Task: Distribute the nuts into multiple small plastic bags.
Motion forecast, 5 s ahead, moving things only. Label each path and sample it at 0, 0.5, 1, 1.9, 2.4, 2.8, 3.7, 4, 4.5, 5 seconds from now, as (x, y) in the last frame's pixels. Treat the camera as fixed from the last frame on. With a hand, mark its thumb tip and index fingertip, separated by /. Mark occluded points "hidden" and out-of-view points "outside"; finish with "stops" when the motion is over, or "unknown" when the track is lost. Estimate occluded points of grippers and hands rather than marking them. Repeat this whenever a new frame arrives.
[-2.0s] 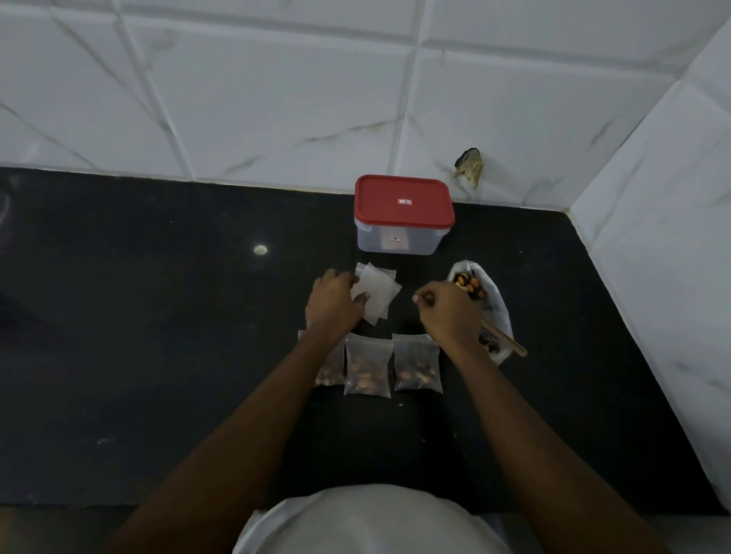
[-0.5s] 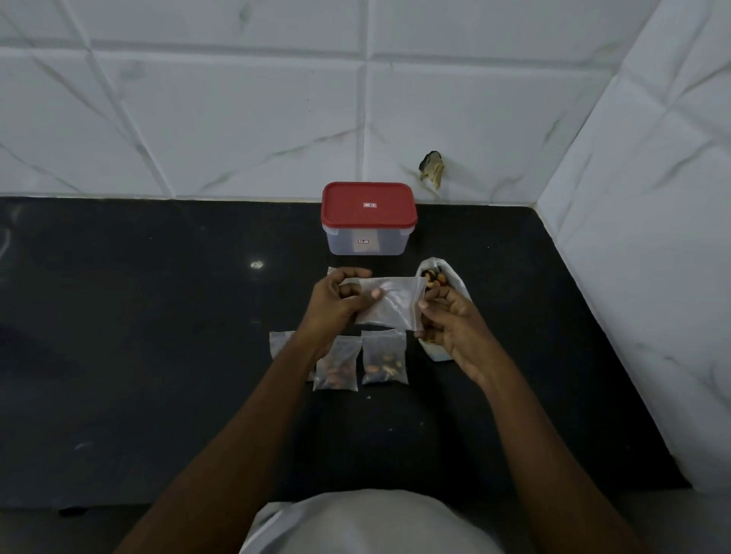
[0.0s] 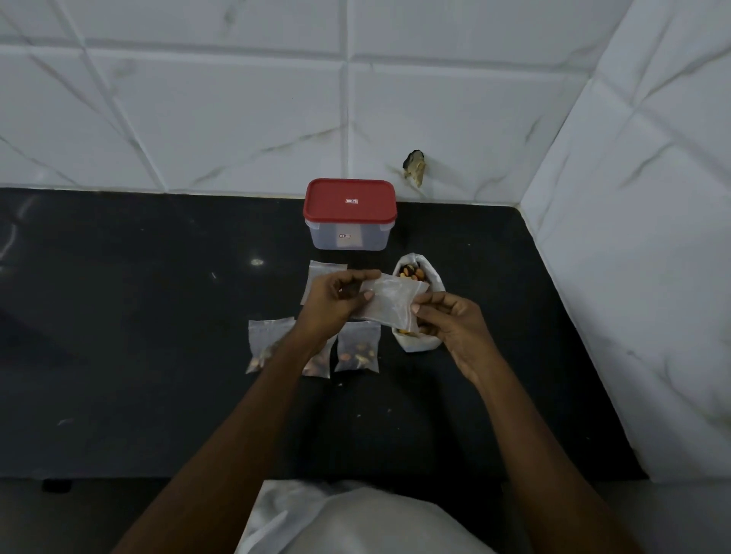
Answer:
small clear zip bag: (391, 302) (400, 296) (398, 282) (402, 288) (394, 294) (404, 306) (375, 310) (375, 298) (387, 294) (391, 294)
small wooden spoon: hidden hidden hidden hidden hidden hidden (432, 287) (442, 270) (453, 273) (441, 273)
left hand: (370, 295)/(377, 274) (376, 310)/(383, 270) (385, 279)/(385, 269) (394, 278)/(396, 280) (402, 306)/(398, 268) (419, 326)/(418, 291) (388, 328)/(382, 288) (390, 314)/(382, 278) (396, 312)/(396, 280) (398, 311)/(400, 281)
right hand: (414, 312)/(413, 302) (431, 298)/(427, 284) (412, 294)/(427, 282) (415, 282)/(418, 275) (407, 294)/(408, 294) (407, 302)/(410, 316) (450, 289)/(452, 286) (451, 264)/(450, 266) (464, 264)/(462, 272) (451, 266)/(445, 275)

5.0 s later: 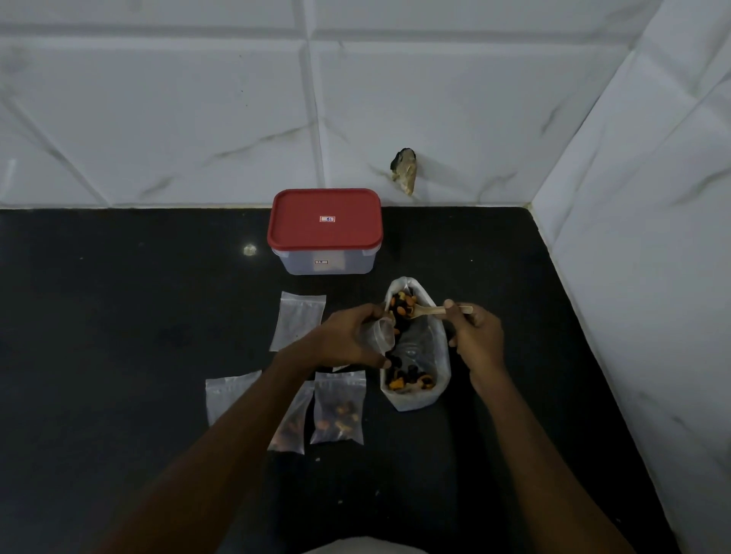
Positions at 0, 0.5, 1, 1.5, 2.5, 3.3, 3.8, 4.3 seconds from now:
small clear zip bag: (377, 337) (377, 339) (371, 347) (379, 356) (377, 344) (372, 354) (380, 363) (378, 358)
small wooden spoon: (437, 311) (435, 318) (459, 325) (438, 337) (405, 346) (467, 335) (437, 344) (440, 348)
left hand: (385, 360)/(388, 317) (387, 364)/(389, 322) (383, 371)/(382, 330) (386, 382)/(388, 339) (394, 374)/(385, 331) (382, 379)/(372, 337) (384, 390)/(378, 343) (389, 388)/(380, 346)
right hand: (449, 301)/(442, 310) (445, 309)/(438, 320) (476, 315)/(470, 324) (448, 326)/(440, 337) (418, 344)/(411, 333) (483, 326)/(478, 331) (453, 330)/(448, 342) (461, 344)/(451, 348)

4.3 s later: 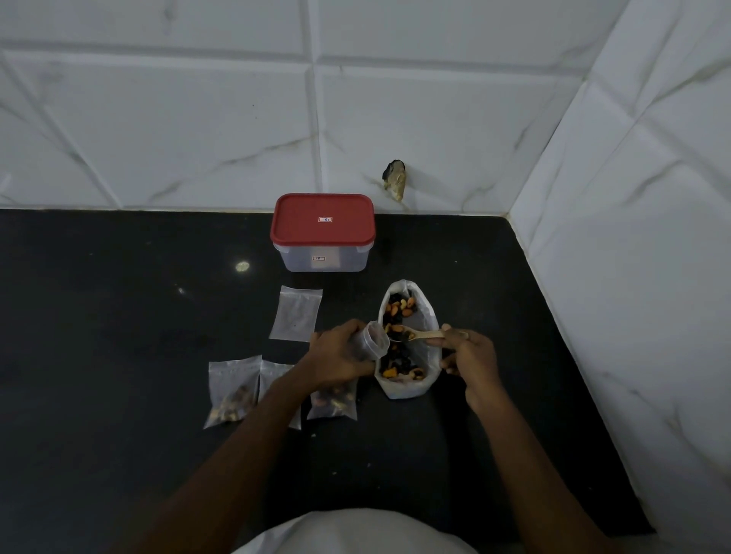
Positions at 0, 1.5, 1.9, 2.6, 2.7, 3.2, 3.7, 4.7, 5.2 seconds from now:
small clear zip bag: (370, 342) (369, 346) (367, 340) (367, 327) (367, 326) (376, 325) (391, 339) (384, 387) (385, 380)
small wooden spoon: (426, 335) (420, 335) (426, 333) (425, 317) (435, 323) (425, 337) (427, 340) (432, 345) (432, 345)
left hand: (379, 366)/(372, 332) (372, 367)/(367, 329) (378, 363)/(370, 332) (377, 348)/(373, 318) (376, 344)/(371, 316) (390, 343)/(368, 299) (413, 357)/(392, 310) (384, 360)/(388, 359) (386, 349)/(387, 354)
right hand: (445, 329)/(437, 334) (435, 324)/(430, 333) (449, 328)/(442, 331) (442, 314)/(439, 313) (451, 319)/(449, 320) (417, 321)/(423, 323) (411, 325)/(405, 327) (397, 350)/(394, 356) (399, 348)/(394, 354)

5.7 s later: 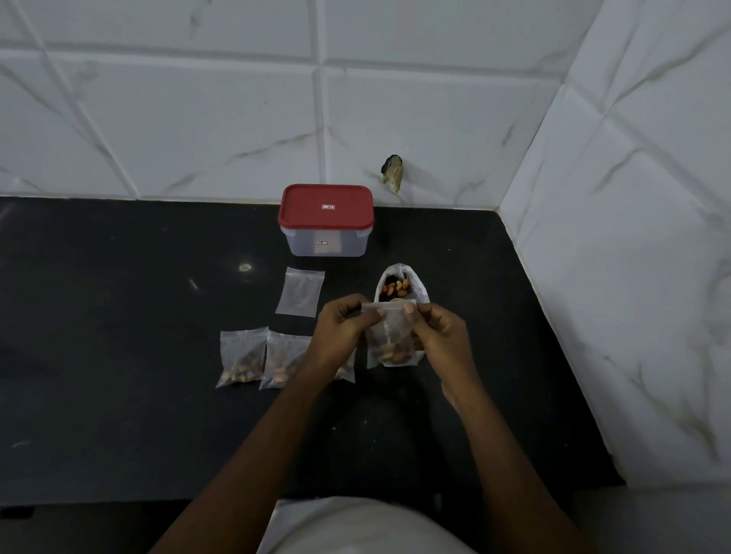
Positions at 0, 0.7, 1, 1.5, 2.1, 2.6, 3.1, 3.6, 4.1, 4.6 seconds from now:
small clear zip bag: (391, 334) (395, 344) (398, 340) (386, 321) (362, 313) (351, 315) (343, 307) (342, 298) stops
left hand: (379, 312)/(381, 318) (387, 322)/(387, 327) (385, 323)/(390, 323) (375, 306)/(376, 307) (349, 293)/(351, 298) (344, 298)/(347, 297) (334, 290)/(335, 294) (334, 282)/(318, 285) (304, 285)/(282, 280) (307, 267)/(307, 263)
right hand: (407, 309)/(400, 311) (405, 320)/(401, 320) (409, 319)/(406, 321) (391, 307)/(393, 305) (381, 298)/(373, 296) (370, 297)/(367, 295) (364, 291)/(361, 294) (359, 283)/(363, 278) (362, 275)/(359, 268) (334, 265)/(331, 261)

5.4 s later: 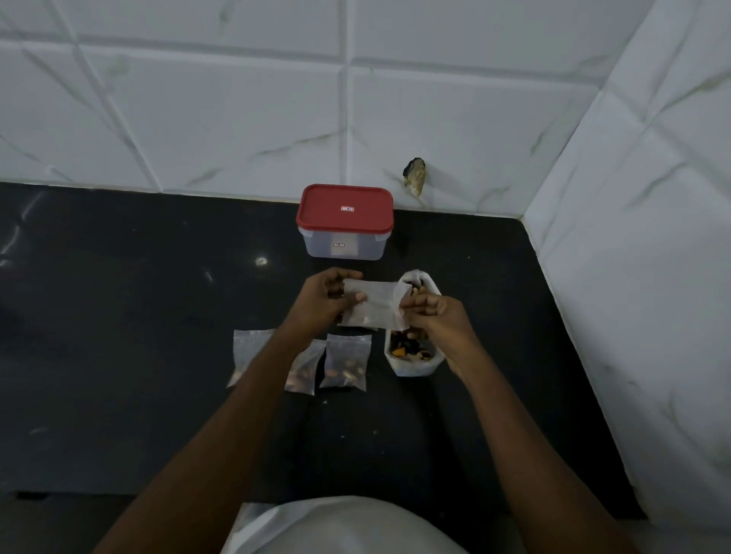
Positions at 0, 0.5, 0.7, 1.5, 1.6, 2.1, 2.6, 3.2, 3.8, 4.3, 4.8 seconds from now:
small clear zip bag: (375, 304) (392, 315) (401, 320) (400, 334) (397, 330) (382, 348) (379, 364) (383, 361) (391, 362) (390, 347) (403, 332)
small wooden spoon: (447, 329) (447, 329) (447, 329) (447, 329) (446, 328) (440, 324) (453, 327) (459, 334) (449, 356) (461, 351) (446, 329)
left hand: (363, 295)/(360, 277) (365, 297)/(364, 282) (375, 318)/(365, 286) (414, 351)/(412, 304) (411, 346)/(407, 305) (392, 370)/(388, 322) (392, 385)/(389, 339) (399, 385)/(395, 344) (406, 386)/(403, 346) (410, 365)/(396, 334) (424, 353)/(408, 319)
right hand: (405, 317)/(399, 305) (415, 327)/(412, 318) (419, 330)/(412, 315) (402, 331)/(400, 335) (403, 328)/(399, 331) (448, 330)/(452, 330) (463, 318)/(465, 322) (468, 318)/(470, 326) (461, 353)/(455, 361) (480, 349)/(471, 351) (463, 325)/(456, 331)

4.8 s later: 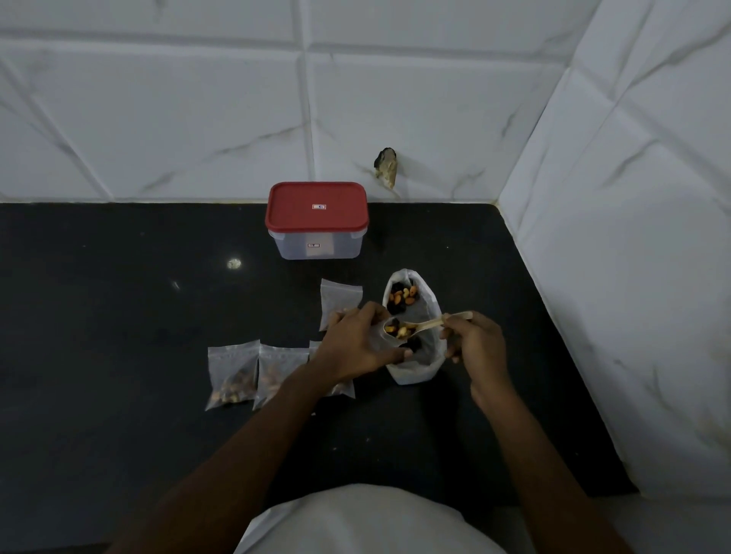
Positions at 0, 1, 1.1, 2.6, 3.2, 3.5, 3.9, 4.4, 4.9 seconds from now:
small clear zip bag: (387, 336) (385, 323) (386, 322) (383, 335) (382, 324) (380, 320) (371, 316) (367, 330) (363, 352)
small wooden spoon: (429, 323) (403, 318) (405, 313) (432, 331) (438, 309) (409, 307) (437, 306) (433, 339) (439, 349)
left hand: (409, 351)/(391, 317) (394, 333)/(390, 307) (393, 333)/(389, 307) (384, 355)/(375, 316) (387, 337)/(375, 302) (386, 336)/(376, 302) (380, 329)/(367, 296) (386, 340)/(360, 301) (360, 333)/(366, 333)
right hand: (447, 318)/(440, 325) (408, 321)/(400, 312) (411, 318)/(404, 309) (447, 330)/(440, 335) (457, 305)/(451, 309) (422, 317)/(415, 305) (455, 307)/(450, 309) (435, 330)/(446, 323) (384, 329)/(381, 330)

